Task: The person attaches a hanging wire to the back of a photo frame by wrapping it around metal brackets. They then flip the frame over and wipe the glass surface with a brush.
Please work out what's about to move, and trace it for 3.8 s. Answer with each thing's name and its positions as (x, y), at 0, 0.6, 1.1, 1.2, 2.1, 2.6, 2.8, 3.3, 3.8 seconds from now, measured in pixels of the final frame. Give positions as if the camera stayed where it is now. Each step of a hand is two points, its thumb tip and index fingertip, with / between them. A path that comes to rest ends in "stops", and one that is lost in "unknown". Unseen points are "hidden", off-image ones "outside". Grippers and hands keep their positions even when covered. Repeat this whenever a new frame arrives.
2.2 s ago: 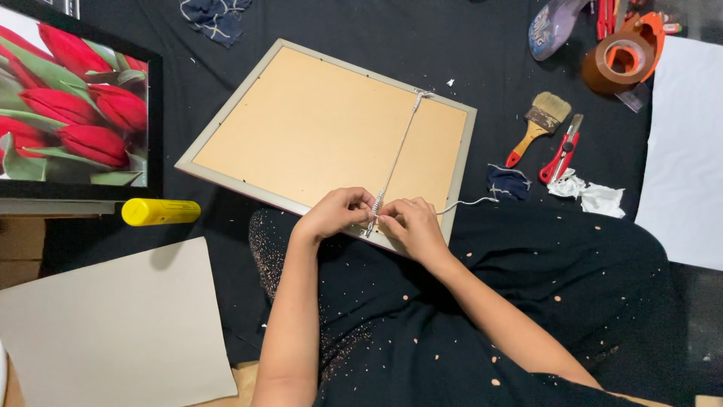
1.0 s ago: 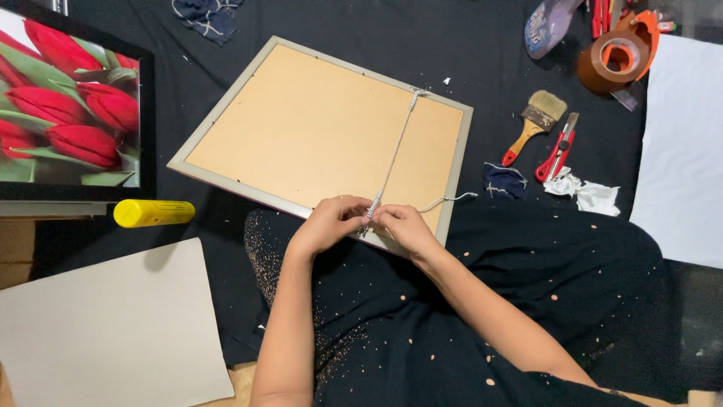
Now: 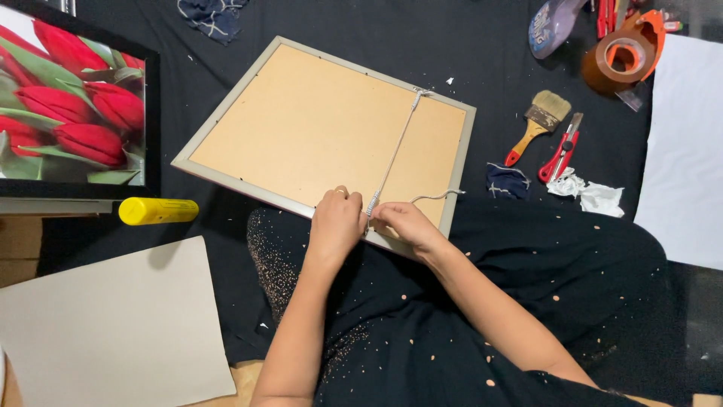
left hand: (357, 211)/(357, 210) (354, 247)/(357, 249) (367, 241)/(372, 239) (358, 206)/(364, 205) (372, 218)/(373, 213) (369, 218)/(371, 215) (370, 218)/(371, 214) (368, 214)/(372, 212) (366, 209)/(374, 207)
right hand: (372, 216)/(364, 215) (368, 208)/(365, 216) (367, 223)/(368, 222) (369, 222)/(367, 222) (386, 224)/(381, 212) (471, 186)/(471, 183) (420, 203)/(416, 194) (372, 222)/(376, 220) (376, 216)/(369, 217)

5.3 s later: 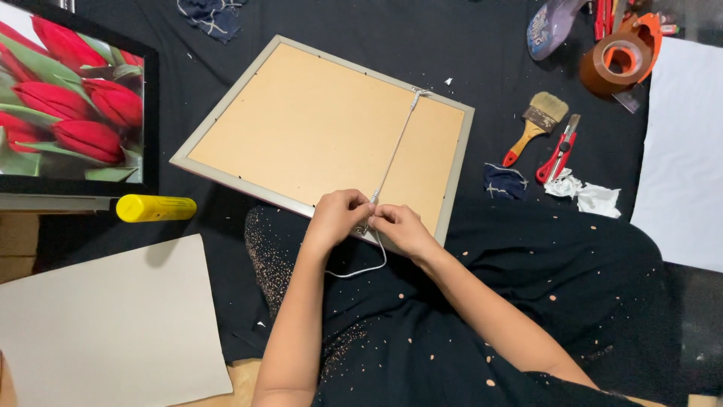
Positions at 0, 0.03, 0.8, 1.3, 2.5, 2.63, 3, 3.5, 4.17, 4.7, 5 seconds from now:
left hand: (370, 207)/(370, 209) (370, 208)/(370, 209) (370, 210)/(371, 206) (370, 209)/(372, 205) (370, 209)/(373, 205) (371, 209)/(374, 204) (361, 212)/(371, 208) (357, 221)/(360, 220) (342, 220)/(338, 230) (387, 271)/(393, 270) (367, 206)/(366, 203)
right hand: (370, 222)/(368, 224) (370, 222)/(368, 224) (405, 213)/(403, 222) (423, 199)/(426, 190) (371, 223)/(374, 223) (369, 219)/(369, 220) (370, 217)/(366, 217) (371, 218)/(364, 217) (366, 217)/(361, 218) stops

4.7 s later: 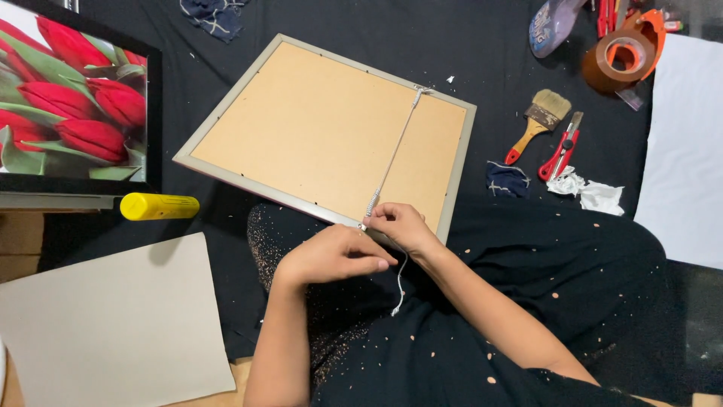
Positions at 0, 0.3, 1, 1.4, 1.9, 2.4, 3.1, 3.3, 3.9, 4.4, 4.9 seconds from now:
left hand: (388, 267)/(394, 266) (369, 203)/(367, 200) (373, 210)/(375, 208) (371, 210)/(372, 206) (368, 206)/(371, 205) (367, 205)/(370, 205) (364, 217)/(373, 203) (359, 225)/(368, 210) (361, 228)/(369, 215) (362, 217)/(364, 214) (329, 226)/(330, 230)
right hand: (363, 223)/(367, 222) (366, 219)/(366, 220) (419, 211)/(419, 218) (424, 201)/(432, 187) (373, 220)/(375, 216) (372, 222)/(378, 220) (369, 221)/(366, 222) stops

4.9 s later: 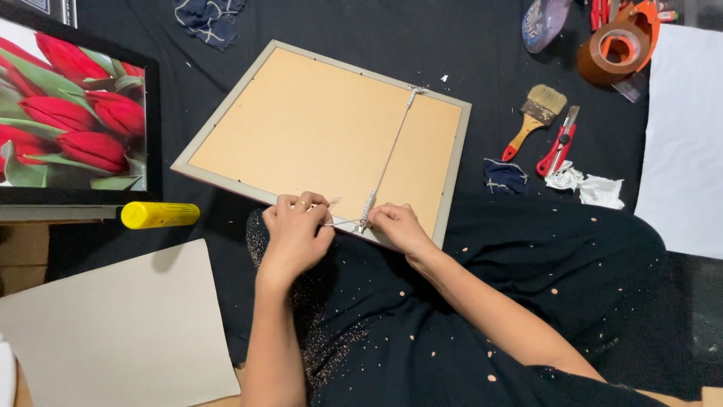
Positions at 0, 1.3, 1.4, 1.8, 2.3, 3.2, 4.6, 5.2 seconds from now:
left hand: (325, 228)/(326, 231) (374, 174)/(380, 158) (374, 173)/(380, 158) (377, 172)/(382, 164) (360, 208)/(360, 209) (373, 211)/(375, 205) (370, 211)/(380, 199) (354, 222)/(351, 227)
right hand: (367, 217)/(362, 218) (369, 203)/(368, 209) (371, 201)/(370, 206) (376, 195)/(370, 202) (375, 200)/(372, 206) (375, 209)/(375, 213) (371, 208)/(374, 211) (372, 205)/(368, 208)

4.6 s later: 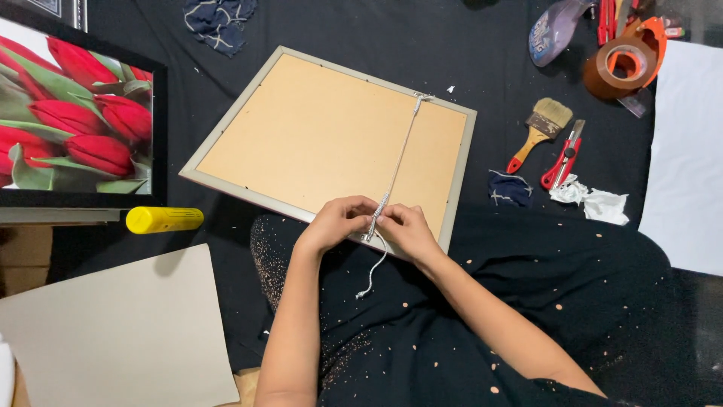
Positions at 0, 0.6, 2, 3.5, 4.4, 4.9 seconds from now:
left hand: (374, 222)/(384, 210) (359, 234)/(355, 238) (373, 221)/(378, 208) (383, 252)/(387, 251) (376, 213)/(376, 212) (373, 213)/(375, 212)

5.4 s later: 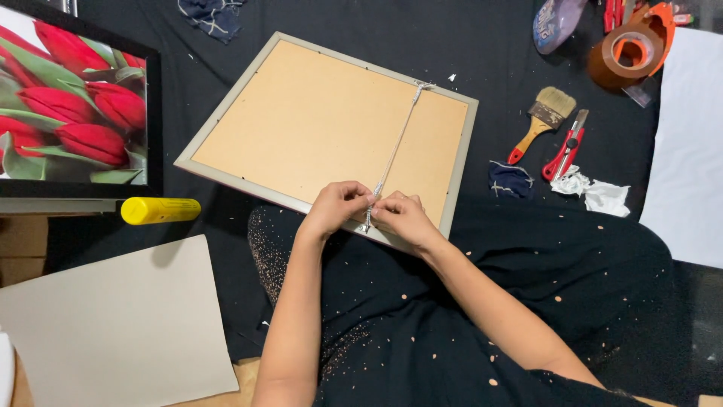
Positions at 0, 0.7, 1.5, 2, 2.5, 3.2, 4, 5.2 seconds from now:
left hand: (375, 203)/(376, 200) (352, 230)/(351, 233) (374, 208)/(374, 206) (373, 205)/(376, 203) (372, 204)/(376, 204) (375, 259)/(375, 258) (374, 204)/(375, 204) (365, 225)/(367, 212)

